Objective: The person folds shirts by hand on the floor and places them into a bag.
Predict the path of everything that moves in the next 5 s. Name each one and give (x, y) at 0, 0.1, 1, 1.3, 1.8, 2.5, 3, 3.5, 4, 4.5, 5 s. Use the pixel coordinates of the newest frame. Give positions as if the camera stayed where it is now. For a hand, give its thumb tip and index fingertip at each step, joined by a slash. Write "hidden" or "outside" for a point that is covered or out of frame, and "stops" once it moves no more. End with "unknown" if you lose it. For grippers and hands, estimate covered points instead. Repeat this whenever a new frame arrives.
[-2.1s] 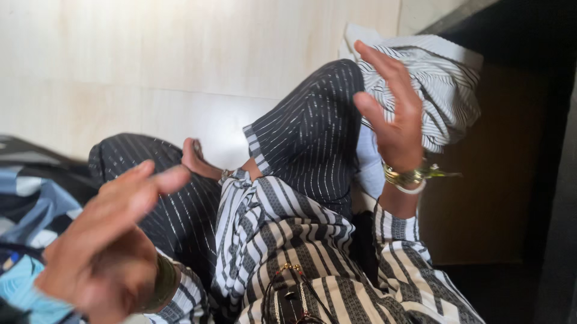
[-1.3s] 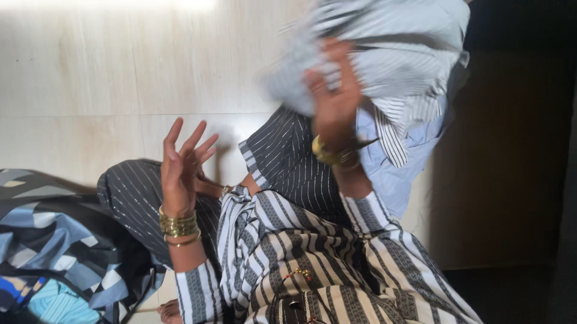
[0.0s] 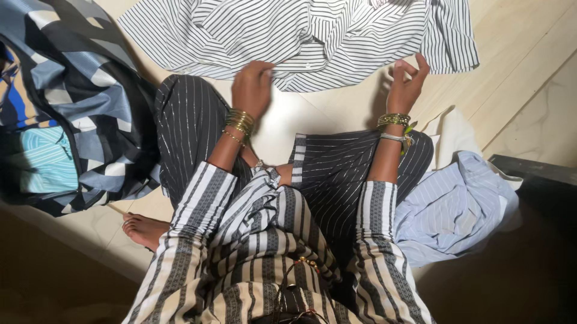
white shirt with thin black stripes: (311, 36) (316, 37) (354, 37) (333, 31) (338, 54) (334, 62) (348, 81) (329, 82) stops
left hand: (273, 70)/(275, 66) (266, 71)/(264, 67) (313, 13)/outside (258, 87)/(236, 63) (249, 74)/(245, 74) (284, 103)/(280, 100) (292, 120)/(291, 119) (290, 112)/(289, 109) (299, 123)/(296, 107) (289, 120)/(289, 119) (288, 106)/(289, 107)
right hand: (399, 64)/(417, 55) (396, 62)/(409, 53) (381, 62)/(382, 57) (334, 80)/(342, 49) (359, 111)/(352, 119) (359, 64)/(361, 61) (431, 100)/(434, 96) (359, 102)/(361, 99) (326, 115)/(325, 114) (343, 122)/(336, 127) (317, 112)/(324, 117)

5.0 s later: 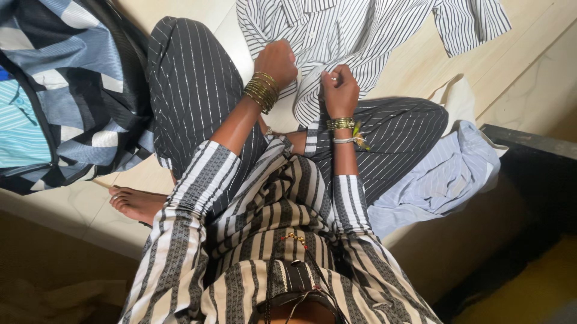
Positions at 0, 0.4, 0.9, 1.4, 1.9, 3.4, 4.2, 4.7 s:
left hand: (290, 60)/(291, 62) (313, 69)/(311, 67) (314, 67)/(312, 64) (313, 65)/(313, 64) (316, 62)/(315, 60) (319, 63)/(317, 45) (321, 66)/(323, 59) (316, 61)/(322, 52)
right hand: (323, 71)/(331, 77) (326, 71)/(330, 79) (318, 70)/(329, 71) (317, 70)/(328, 69) (323, 71)/(331, 63) (340, 66)/(337, 68) (324, 66)/(340, 64) (344, 68)/(346, 68)

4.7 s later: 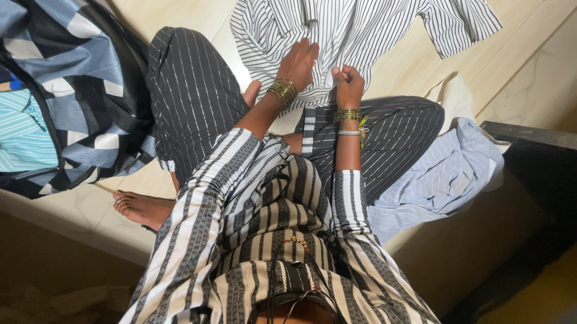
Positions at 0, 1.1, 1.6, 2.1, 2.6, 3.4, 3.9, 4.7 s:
left hand: (308, 63)/(313, 54) (317, 54)/(318, 54) (315, 56)/(316, 53) (311, 55)/(315, 57) (310, 59)/(313, 59) (313, 62)/(311, 58) (311, 59)/(314, 47) (317, 57)/(315, 39)
right hand: (335, 69)/(338, 69) (324, 65)/(329, 60) (327, 63)/(324, 59) (320, 65)/(326, 59) stops

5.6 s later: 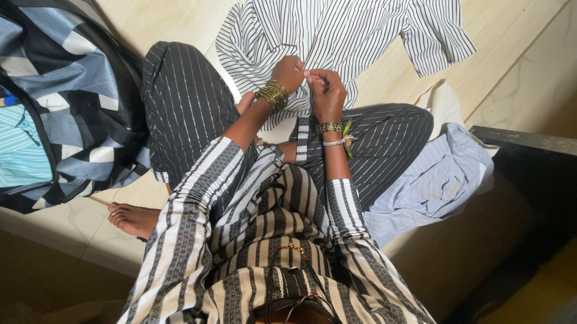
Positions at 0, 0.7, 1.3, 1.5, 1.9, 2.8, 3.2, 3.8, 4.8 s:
left hand: (308, 72)/(301, 70) (307, 72)/(303, 68) (308, 69)/(300, 54) (310, 67)/(303, 56) (310, 82)/(305, 77) (305, 72)/(297, 73) (290, 55)/(285, 56) (308, 67)/(302, 63) (298, 58)/(301, 59)
right hand: (309, 76)/(313, 73) (308, 78)/(313, 74) (309, 76)/(317, 75) (315, 75)/(323, 71) (322, 77)/(327, 74) (321, 74)/(326, 75) (330, 65)/(329, 69) (317, 69)/(317, 69) (318, 66)/(313, 64)

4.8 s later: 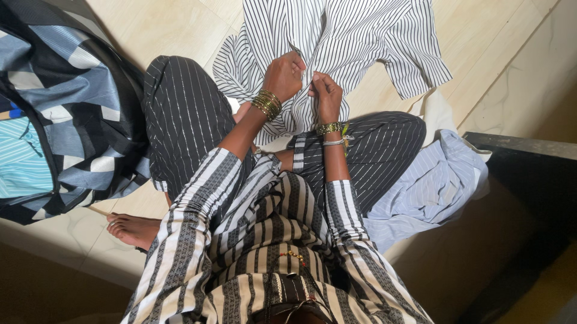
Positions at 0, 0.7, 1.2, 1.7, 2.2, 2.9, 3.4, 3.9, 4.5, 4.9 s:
left hand: (297, 68)/(299, 69) (306, 74)/(302, 71) (304, 72)/(302, 52) (302, 70)/(301, 59) (304, 72)/(301, 62) (309, 119)/(305, 113) (295, 80)/(281, 78) (292, 81)/(280, 68) (276, 70)/(277, 55) (293, 68)/(300, 68)
right hand: (316, 76)/(311, 74) (305, 83)/(310, 79) (309, 79)/(311, 80) (314, 79)/(314, 79) (316, 75)/(313, 76) (310, 80)/(322, 80) (298, 81)/(314, 77) (297, 81)/(310, 77) (321, 72)/(325, 75) (311, 74)/(311, 69)

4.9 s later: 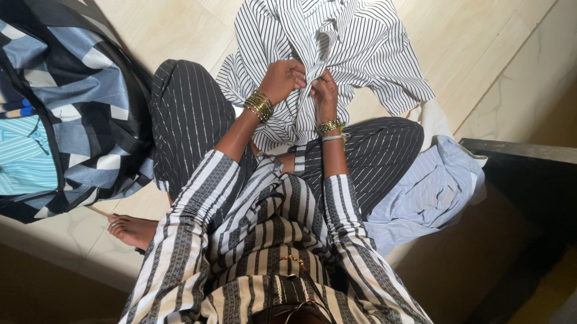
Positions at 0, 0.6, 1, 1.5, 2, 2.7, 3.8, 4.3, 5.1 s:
left hand: (296, 73)/(303, 74) (289, 73)/(283, 74) (293, 78)/(288, 79) (294, 76)/(288, 74) (291, 75)/(287, 75) (292, 75)/(292, 78) (297, 76)/(290, 76) (296, 75)/(289, 76) (292, 79)/(286, 81)
right hand: (314, 80)/(313, 75) (302, 78)/(307, 78) (295, 80)/(299, 78) (298, 81)/(301, 75) (299, 80)/(300, 77) (300, 80)/(301, 78) (297, 83)/(303, 83) stops

